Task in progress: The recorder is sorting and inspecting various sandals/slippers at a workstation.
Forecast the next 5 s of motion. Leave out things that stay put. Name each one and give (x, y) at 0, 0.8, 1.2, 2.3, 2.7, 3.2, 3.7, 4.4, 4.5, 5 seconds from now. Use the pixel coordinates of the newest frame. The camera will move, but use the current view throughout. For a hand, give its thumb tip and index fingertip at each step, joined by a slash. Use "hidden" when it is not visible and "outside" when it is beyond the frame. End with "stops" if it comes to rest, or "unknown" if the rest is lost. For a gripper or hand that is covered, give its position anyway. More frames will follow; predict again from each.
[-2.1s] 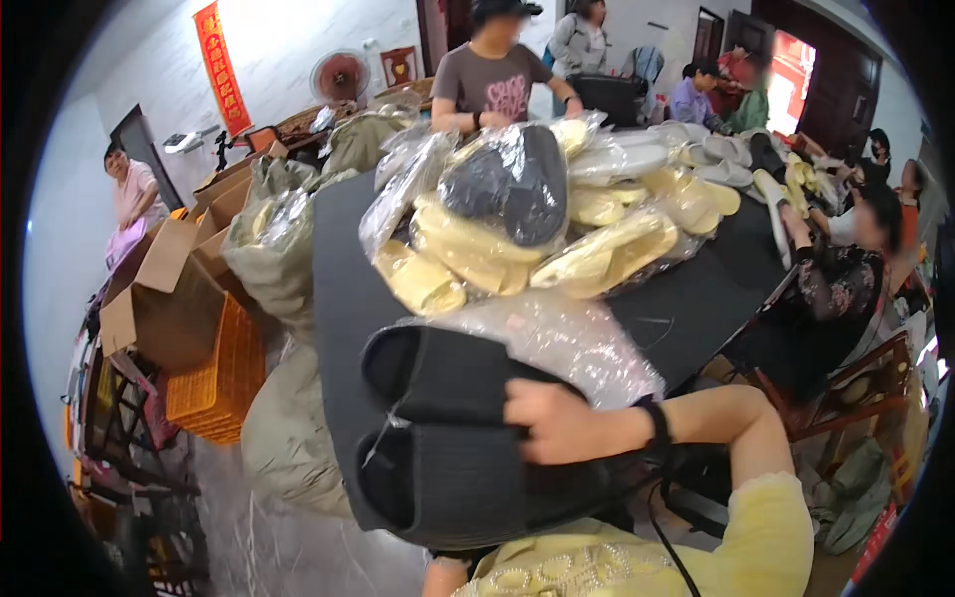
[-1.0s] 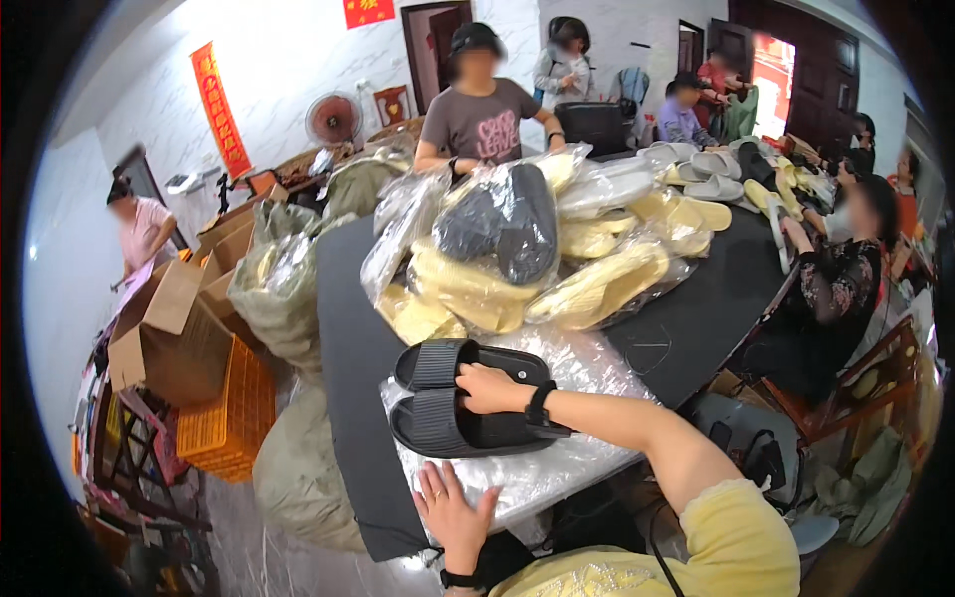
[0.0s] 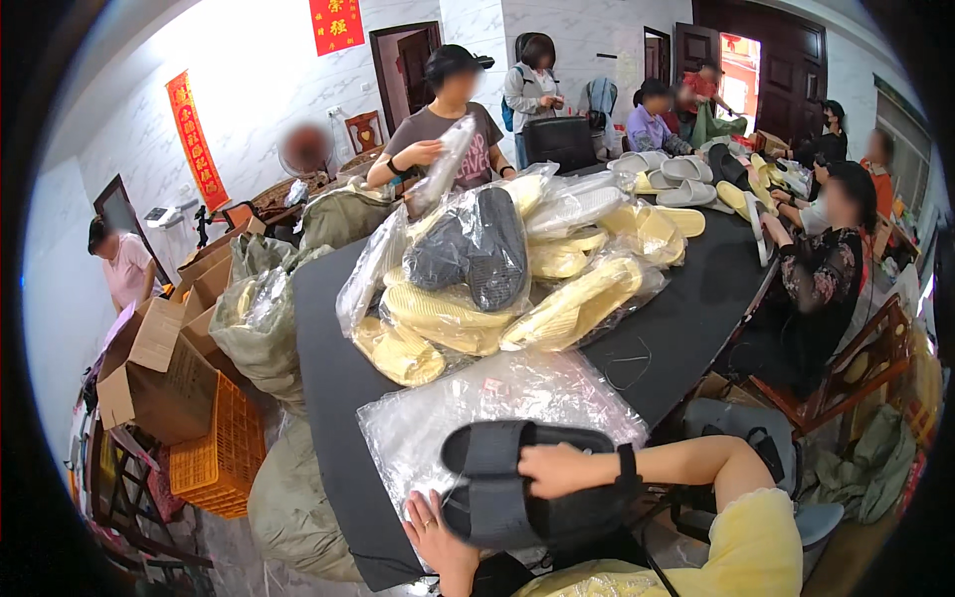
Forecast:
pair of black slippers: (525, 484) (570, 432) (579, 427) (646, 205) (680, 222) (690, 233) stops
pair of yellow slippers: (575, 304) (575, 304) (575, 304) (575, 304) (575, 304) (586, 342) (538, 326) (486, 450) stops
clear plastic bag: (583, 306) (583, 306) (583, 306) (583, 306) (583, 306) (603, 341) (543, 332) (487, 434) stops
right hand: (533, 486)/(530, 473) (565, 436)/(569, 423) (566, 411)/(575, 397) (661, 198)/(659, 186) (624, 260)/(616, 248) (610, 370)/(599, 349) (609, 294)/(593, 249) (578, 374)/(585, 362) (569, 384)/(577, 370) (574, 351)/(580, 351)

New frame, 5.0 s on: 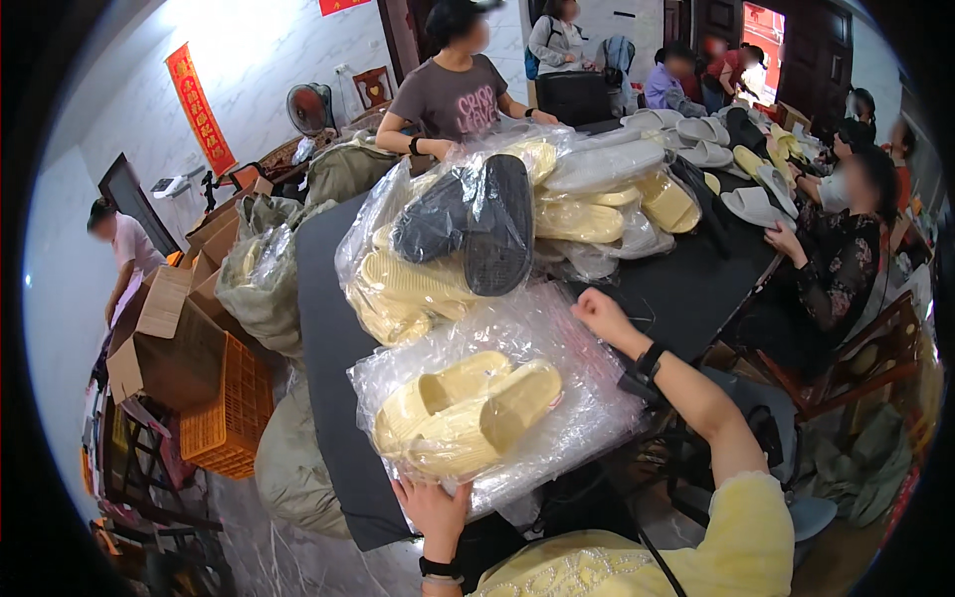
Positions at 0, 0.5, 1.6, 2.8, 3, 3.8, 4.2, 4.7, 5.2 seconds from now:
clear plastic bag: (477, 391) (479, 389) (496, 396) (497, 394) (509, 380) (525, 390) (509, 393) (500, 395) (481, 399)
left hand: (469, 482)/(429, 455) (469, 480)/(427, 456) (474, 483)/(422, 465) (441, 480)/(414, 458) (440, 486)/(398, 465) (448, 479)/(431, 479) (444, 476)/(435, 477) (382, 502)/(386, 501) (394, 504)/(378, 493)
right hand: (573, 310)/(580, 310) (540, 337)/(546, 343) (608, 364)/(606, 364) (609, 404)/(614, 371) (594, 396)/(609, 361) (579, 405)/(579, 399) (563, 421)/(561, 409) (570, 412)/(565, 410) (589, 410)/(582, 405)

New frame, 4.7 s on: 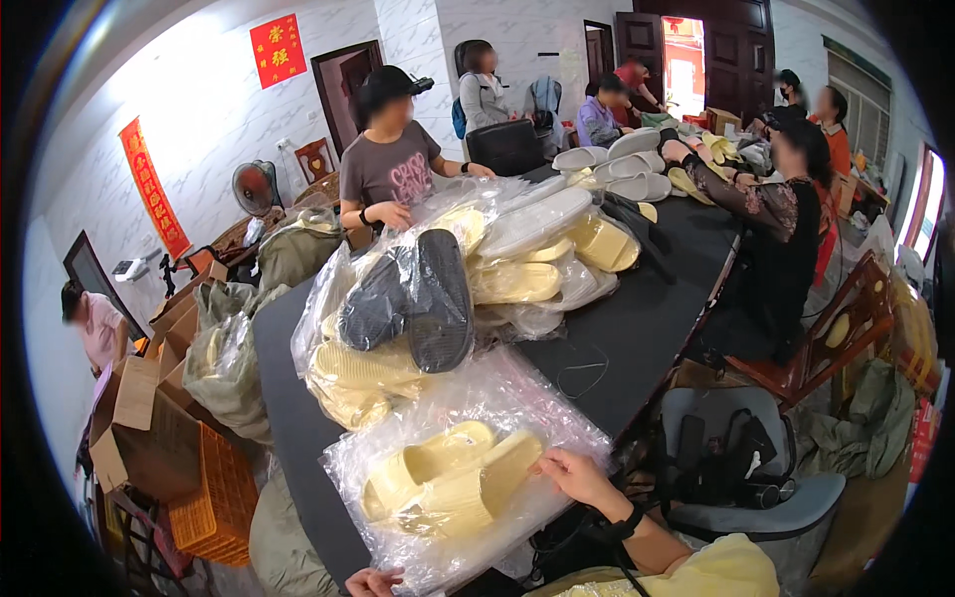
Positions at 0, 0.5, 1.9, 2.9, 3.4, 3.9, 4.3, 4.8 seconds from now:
pair of yellow slippers: (451, 478) (451, 478) (451, 478) (451, 478) (453, 485) (465, 456) (586, 342) (485, 498)
clear plastic bag: (457, 469) (434, 477) (436, 470) (443, 480) (448, 478) (444, 477) (446, 480) (412, 498)
left hand: (374, 576)/(379, 574) (388, 576)/(371, 568) (446, 544)/(397, 544) (443, 546)/(397, 542) (447, 542)/(402, 534) (460, 537)/(407, 529) (473, 536)/(416, 525) (475, 533)/(416, 520)
right hand: (539, 466)/(534, 465) (557, 461)/(549, 457) (474, 355)/(484, 350) (514, 457)/(492, 454) (481, 491)/(443, 472) (482, 458)/(465, 456) (599, 353)/(595, 341) (497, 500)/(489, 486)

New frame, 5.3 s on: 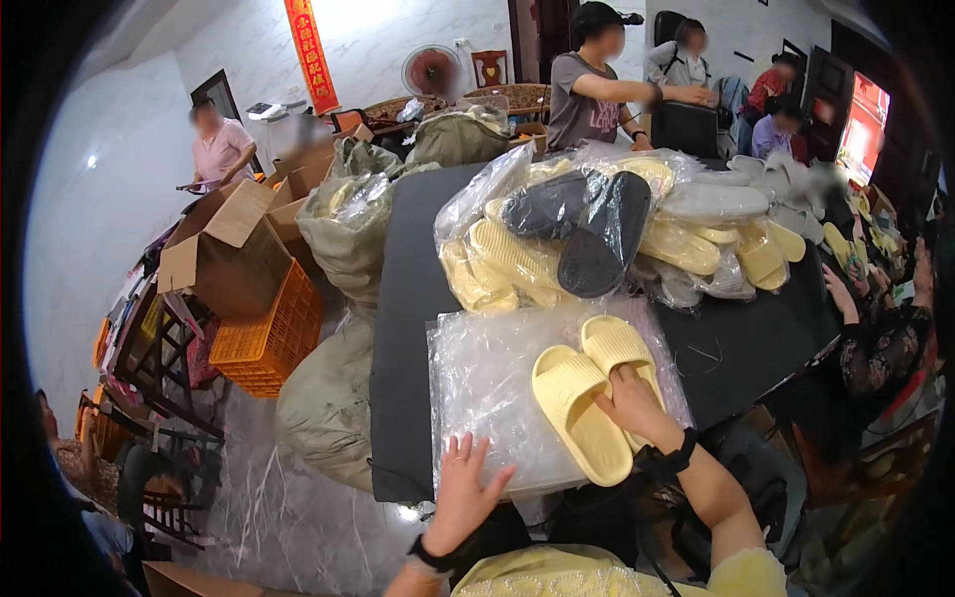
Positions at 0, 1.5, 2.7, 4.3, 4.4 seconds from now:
pair of yellow slippers: (597, 396) (596, 394) (597, 393) (529, 447) (522, 450)
left hand: (508, 470)/(483, 438) (429, 310)/(423, 318) (429, 376)/(440, 389) (537, 476)/(523, 449) (537, 477)/(523, 452)
right hand: (598, 398)/(611, 373) (578, 399)/(590, 378) (578, 402)/(592, 382) (561, 441)/(543, 435) (550, 445)/(534, 441)

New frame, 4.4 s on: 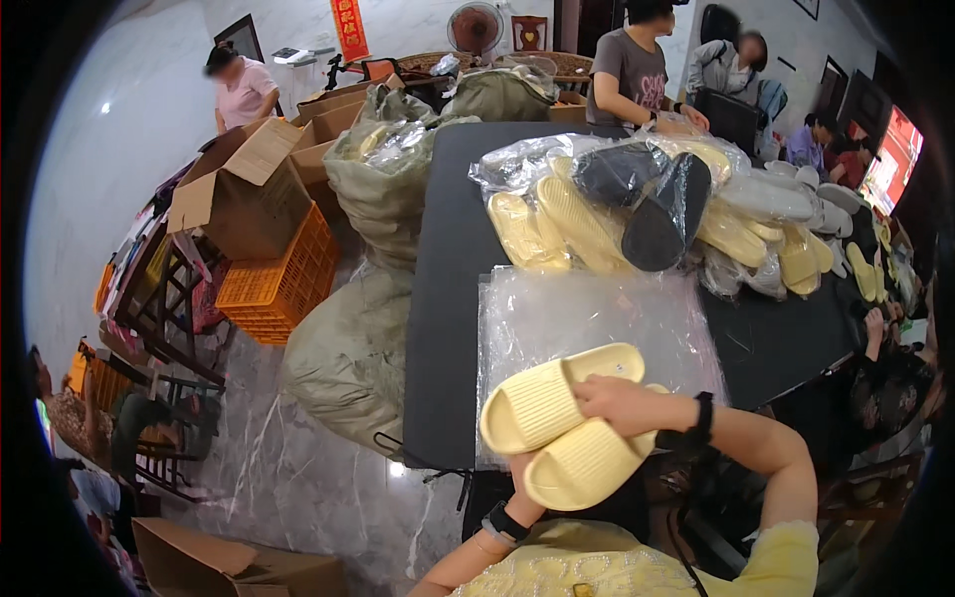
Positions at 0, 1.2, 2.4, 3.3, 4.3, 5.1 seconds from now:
pair of yellow slippers: (571, 422) (700, 347) (780, 348) stops
pair of black slippers: (646, 194) (646, 194) (637, 186) (627, 360) stops
clear plastic bag: (646, 190) (646, 190) (638, 182) (631, 342) (614, 347) (623, 363)
left hand: (572, 451)/(560, 423) (576, 451)/(555, 414) (579, 453)/(550, 413) (580, 453)/(551, 417) (524, 392)/(512, 382) (503, 407)/(495, 395)
right hand: (593, 419)/(578, 414) (702, 343)/(706, 339) (671, 226)/(660, 199) (635, 275)/(625, 250) (698, 285)/(693, 285) (729, 363)/(712, 357)

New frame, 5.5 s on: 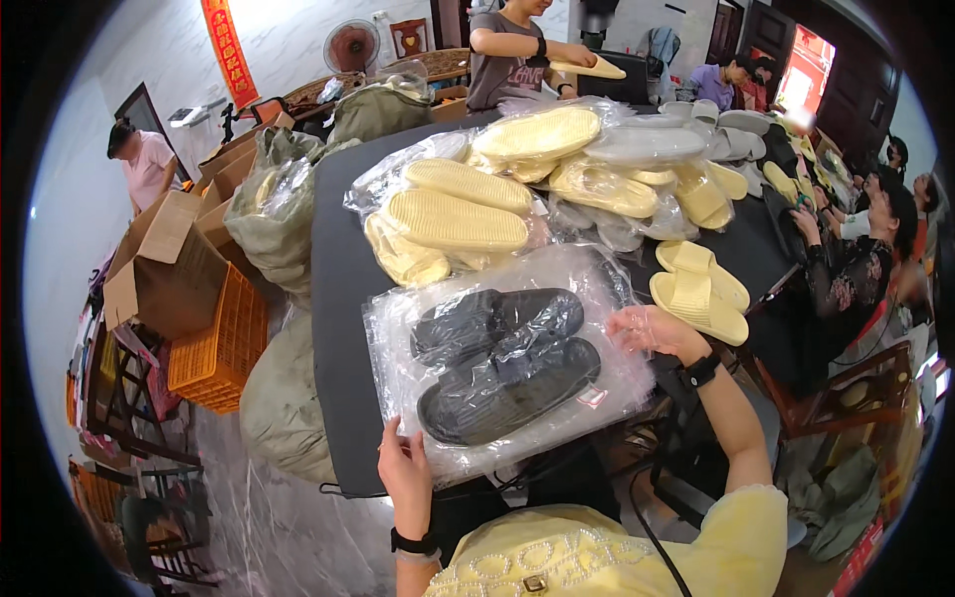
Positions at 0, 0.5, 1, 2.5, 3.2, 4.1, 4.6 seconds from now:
left hand: (418, 433)/(401, 424) (419, 433)/(412, 439) (423, 431)/(417, 438) (409, 446)/(403, 439) (405, 455)/(396, 441) (407, 457)/(391, 441) (457, 434)/(413, 410)
right hand: (622, 313)/(610, 321) (600, 345)/(590, 337) (592, 344)/(578, 321) (600, 361)/(592, 327) (650, 313)/(613, 331) (637, 334)/(624, 352) (570, 366)/(544, 340)

